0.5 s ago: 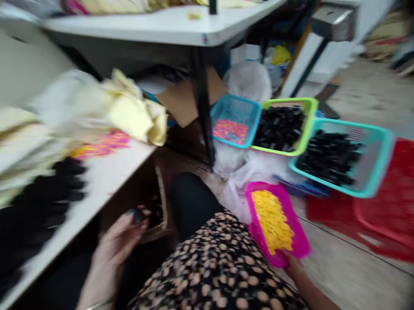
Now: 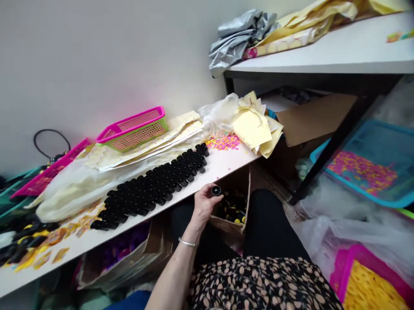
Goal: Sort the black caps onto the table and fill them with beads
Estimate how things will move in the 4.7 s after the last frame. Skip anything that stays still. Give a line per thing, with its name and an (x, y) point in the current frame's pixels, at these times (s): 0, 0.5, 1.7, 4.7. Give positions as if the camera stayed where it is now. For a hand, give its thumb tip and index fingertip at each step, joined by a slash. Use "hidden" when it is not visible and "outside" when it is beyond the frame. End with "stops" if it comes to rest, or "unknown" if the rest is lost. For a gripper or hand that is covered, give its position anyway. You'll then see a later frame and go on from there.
black cap: (215, 190) (204, 179) (202, 175) (202, 175)
small cardboard box: (232, 203) (232, 203) (220, 207) (219, 204)
left hand: (223, 197)/(217, 188) (209, 182)/(205, 177) (169, 244)/(167, 243) unknown

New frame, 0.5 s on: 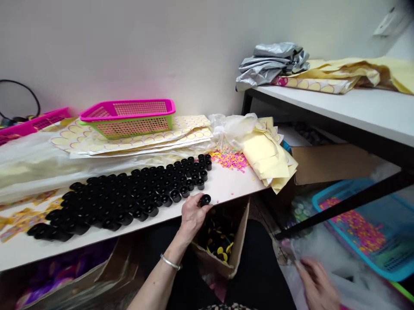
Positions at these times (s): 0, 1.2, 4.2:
small cardboard box: (221, 238) (213, 237) (212, 232)
left hand: (210, 205)/(207, 197) (139, 276)/(135, 273) unknown
right hand: (288, 252)/(288, 249) (214, 289)/(214, 269) (198, 288)/(199, 282)

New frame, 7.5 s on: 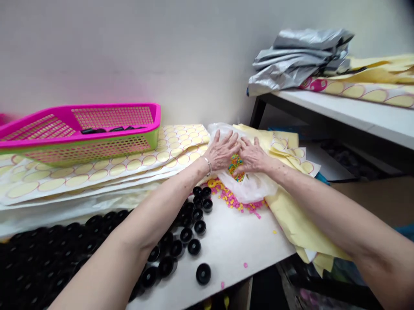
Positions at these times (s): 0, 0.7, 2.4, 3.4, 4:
clear plastic bag of beads: (238, 170) (232, 159) (234, 174) (233, 167) (235, 167)
left hand: (231, 157)/(238, 146) (224, 145)/(221, 142) (235, 151)/(231, 152) (209, 169)/(217, 162) (215, 170)/(217, 160)
right hand: (233, 174)/(230, 147) (234, 164)/(235, 147) (248, 211)/(235, 202) (242, 167)/(248, 152) (255, 144)/(256, 143)

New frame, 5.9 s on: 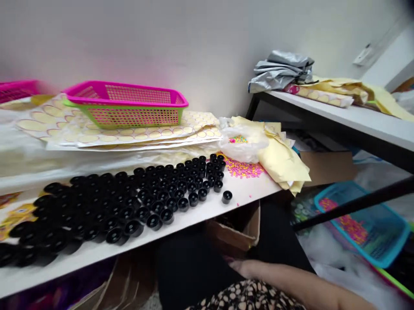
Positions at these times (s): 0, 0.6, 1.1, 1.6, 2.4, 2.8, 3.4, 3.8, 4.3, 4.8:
black cap: (227, 196) (227, 196) (227, 196) (226, 196) (235, 186) (243, 185) (239, 182) stops

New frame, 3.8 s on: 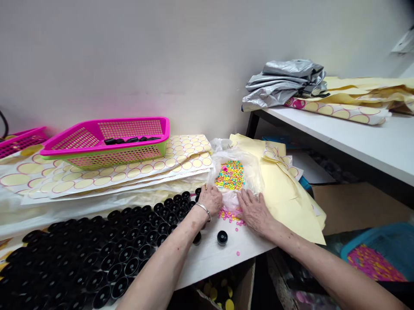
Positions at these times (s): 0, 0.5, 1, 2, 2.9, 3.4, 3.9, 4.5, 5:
black cap: (222, 238) (222, 238) (222, 238) (222, 238) (222, 238) (222, 238) (222, 240) (219, 224) (225, 189)
clear plastic bag of beads: (232, 177) (232, 173) (233, 178) (232, 179) (232, 180) (232, 186) (229, 186) (230, 183) (230, 183)
left hand: (222, 203)/(219, 199) (220, 186)/(223, 178) (219, 187)/(219, 172) (217, 198)/(215, 201) (218, 195)/(218, 197) (197, 207)/(199, 206) (222, 247)/(218, 234) (220, 231)/(223, 220) (229, 194)/(229, 187)
right hand: (236, 213)/(237, 195) (227, 197)/(233, 178) (235, 205)/(240, 180) (238, 207)/(232, 195) (234, 205)/(240, 205) (230, 173)/(224, 171) (229, 175)/(230, 177) (227, 181)/(230, 180) (233, 184)/(229, 182)

